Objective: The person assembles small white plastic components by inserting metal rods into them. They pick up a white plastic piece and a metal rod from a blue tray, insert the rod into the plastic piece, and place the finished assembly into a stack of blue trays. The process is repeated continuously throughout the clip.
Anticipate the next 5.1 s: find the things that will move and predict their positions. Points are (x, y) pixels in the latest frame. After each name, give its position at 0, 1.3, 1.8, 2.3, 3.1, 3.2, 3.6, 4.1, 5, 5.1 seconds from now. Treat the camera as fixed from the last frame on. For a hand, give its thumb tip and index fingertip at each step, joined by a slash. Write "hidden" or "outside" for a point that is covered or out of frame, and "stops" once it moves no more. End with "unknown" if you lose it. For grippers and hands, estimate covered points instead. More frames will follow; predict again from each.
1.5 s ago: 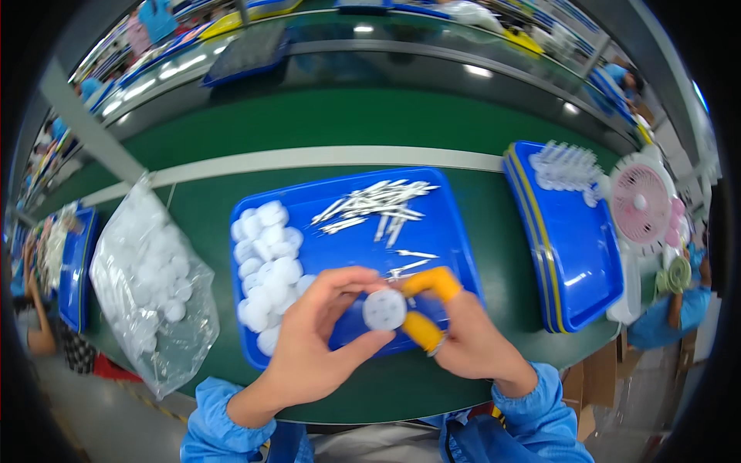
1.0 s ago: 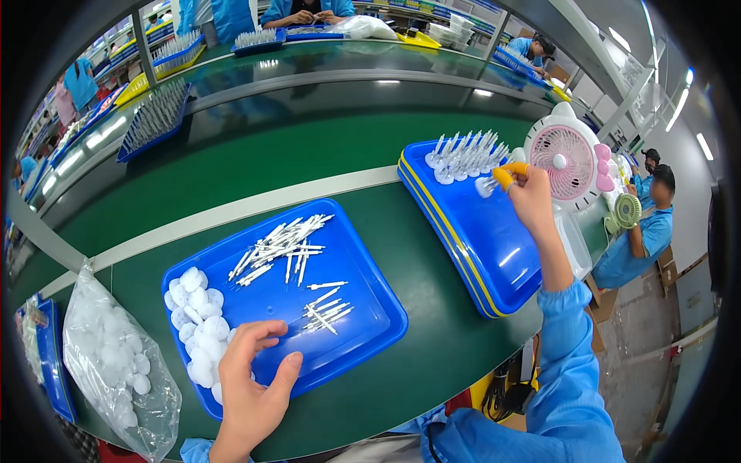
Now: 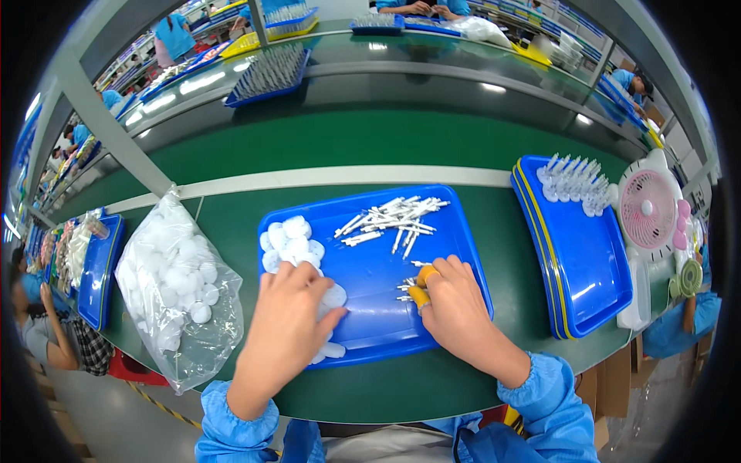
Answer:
white plastic disc: (333, 296) (384, 295) (387, 300) (389, 306) (380, 297) (383, 298) (381, 299) (385, 306) (381, 301) (381, 301)
white metal-tipped rod: (406, 299) (402, 303) (401, 305) (401, 311) (401, 320) (403, 323) hidden hidden (392, 330) (393, 331)
white metal-tipped rod: hidden hidden hidden hidden (407, 308) (405, 310) (402, 303) (396, 308) (399, 329) (400, 329)
left hand: (335, 307)/(331, 290) (382, 306)/(380, 292) (387, 313)/(380, 302) (384, 321)/(385, 309) (377, 306)/(378, 293) (379, 308)/(381, 295) (383, 309)/(375, 299) (385, 319)/(382, 306) (378, 308)/(379, 296) (379, 309)/(381, 297)
right hand: (433, 299)/(430, 289) (428, 332)/(413, 306) (423, 333)/(412, 311) (416, 331)/(400, 309) (431, 331)/(417, 307) (426, 335)/(409, 309) (432, 330)/(412, 302) (418, 340)/(409, 320) (427, 339)/(404, 311) (426, 341)/(401, 313)

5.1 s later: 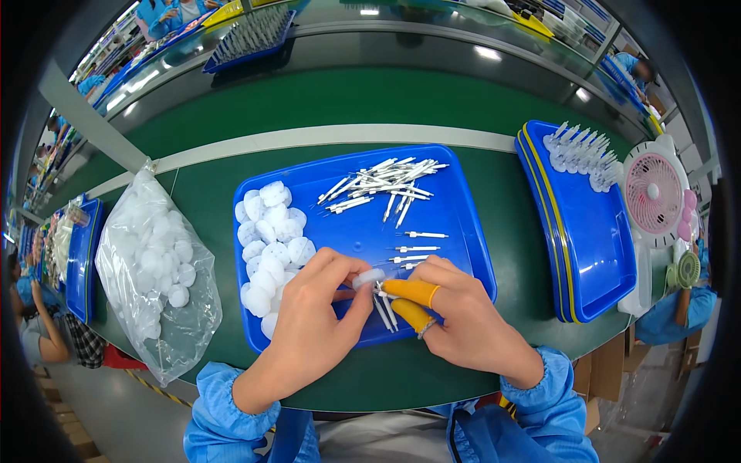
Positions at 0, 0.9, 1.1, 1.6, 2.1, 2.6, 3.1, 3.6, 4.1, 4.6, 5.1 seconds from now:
white plastic disc: (368, 278) (373, 286) (371, 279) (360, 270) (367, 274) (369, 280) (380, 268) (381, 272) stops
white metal-tipped rod: (409, 266) (409, 266) (409, 266) (402, 278) (388, 282) (381, 285) hidden hidden hidden hidden hidden
left hand: (367, 287)/(368, 273) (372, 300)/(369, 286) (367, 293)/(364, 277) (361, 281)/(357, 270) (363, 286)/(360, 275) (370, 294)/(365, 278) (376, 288)/(365, 263) (380, 301)/(374, 254) (378, 301)/(373, 252) (383, 309)/(377, 250) (382, 308)/(374, 245)
right hand: (419, 322)/(391, 292) (411, 319)/(398, 300) (407, 311)/(392, 291) (434, 298)/(417, 277) (423, 313)/(403, 287) (409, 320)/(398, 300) (412, 310)/(397, 282) (420, 307)/(397, 273) (428, 326)/(396, 294) (433, 317)/(403, 283) (440, 316)/(409, 280)

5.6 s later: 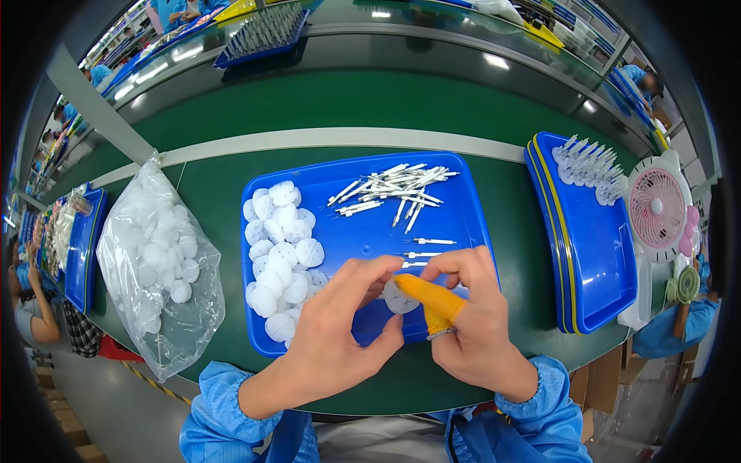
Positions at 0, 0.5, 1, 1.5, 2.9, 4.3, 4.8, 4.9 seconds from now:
white plastic disc: (401, 294) (403, 294) (403, 295) (400, 292) (422, 294) (446, 303) (604, 195) (602, 192)
left hand: (392, 322)/(400, 262) (393, 323)/(401, 263) (393, 323)/(400, 263) (394, 322)/(398, 257) (394, 303)/(403, 276) (310, 258)/(310, 230) (310, 252)/(304, 245) (310, 247)/(303, 243)
right hand: (443, 321)/(410, 288) (441, 326)/(411, 295) (439, 320)/(408, 287) (445, 329)/(412, 297) (445, 315)/(440, 294) (456, 310)/(451, 290) (607, 193)/(603, 179) (606, 187)/(605, 177)

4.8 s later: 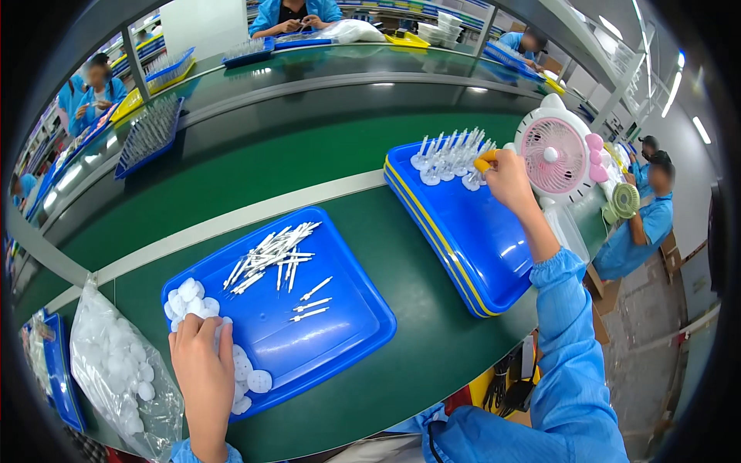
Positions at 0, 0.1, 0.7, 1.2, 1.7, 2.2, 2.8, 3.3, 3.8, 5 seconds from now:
white plastic disc: (222, 325) (222, 324) (255, 329) (273, 340) stops
white metal-tipped rod: (309, 314) (309, 314) (303, 319) (284, 347) (287, 346) (294, 352) (301, 365) hidden hidden (295, 360)
white metal-tipped rod: (313, 304) (313, 304) (313, 304) (313, 304) (313, 304) (313, 304) (291, 352) (291, 344) (288, 342) (303, 355)
white metal-tipped rod: (316, 288) (316, 288) (316, 288) (316, 288) (316, 288) (316, 288) (316, 288) (316, 288) (316, 288) (292, 345)
left hand: (225, 330)/(219, 326) (223, 326)/(218, 324) (254, 334)/(250, 319) (276, 350)/(274, 335) (284, 354)/(275, 344) (278, 351)/(272, 339) (279, 349)/(275, 336) (286, 352)/(277, 343) (283, 354)/(278, 342) (281, 347)/(277, 337)
right hand: (492, 169)/(484, 159) (487, 165)/(485, 156) (330, 325)/(314, 315) (326, 363)/(295, 342) (325, 369)/(305, 352) (324, 344)/(305, 333) (330, 363)/(298, 347) (328, 363)/(301, 346) (322, 354)/(300, 344) (339, 363)/(317, 347)

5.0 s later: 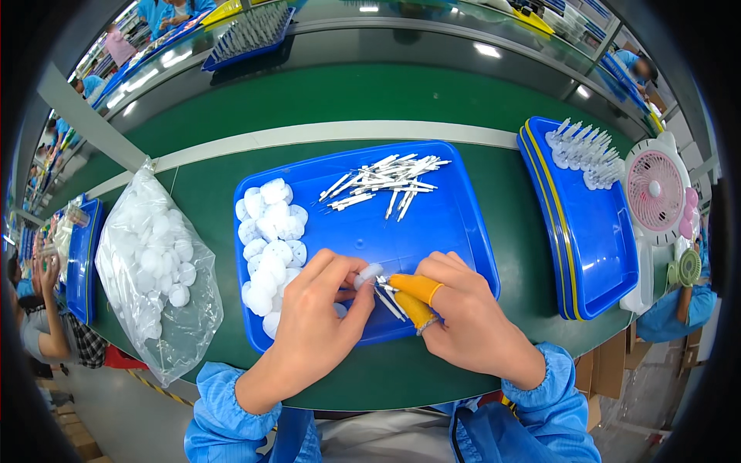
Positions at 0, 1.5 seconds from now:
white metal-tipped rod: (395, 301) (380, 298)
right hand: (426, 320)/(409, 295) (428, 205)/(421, 187)

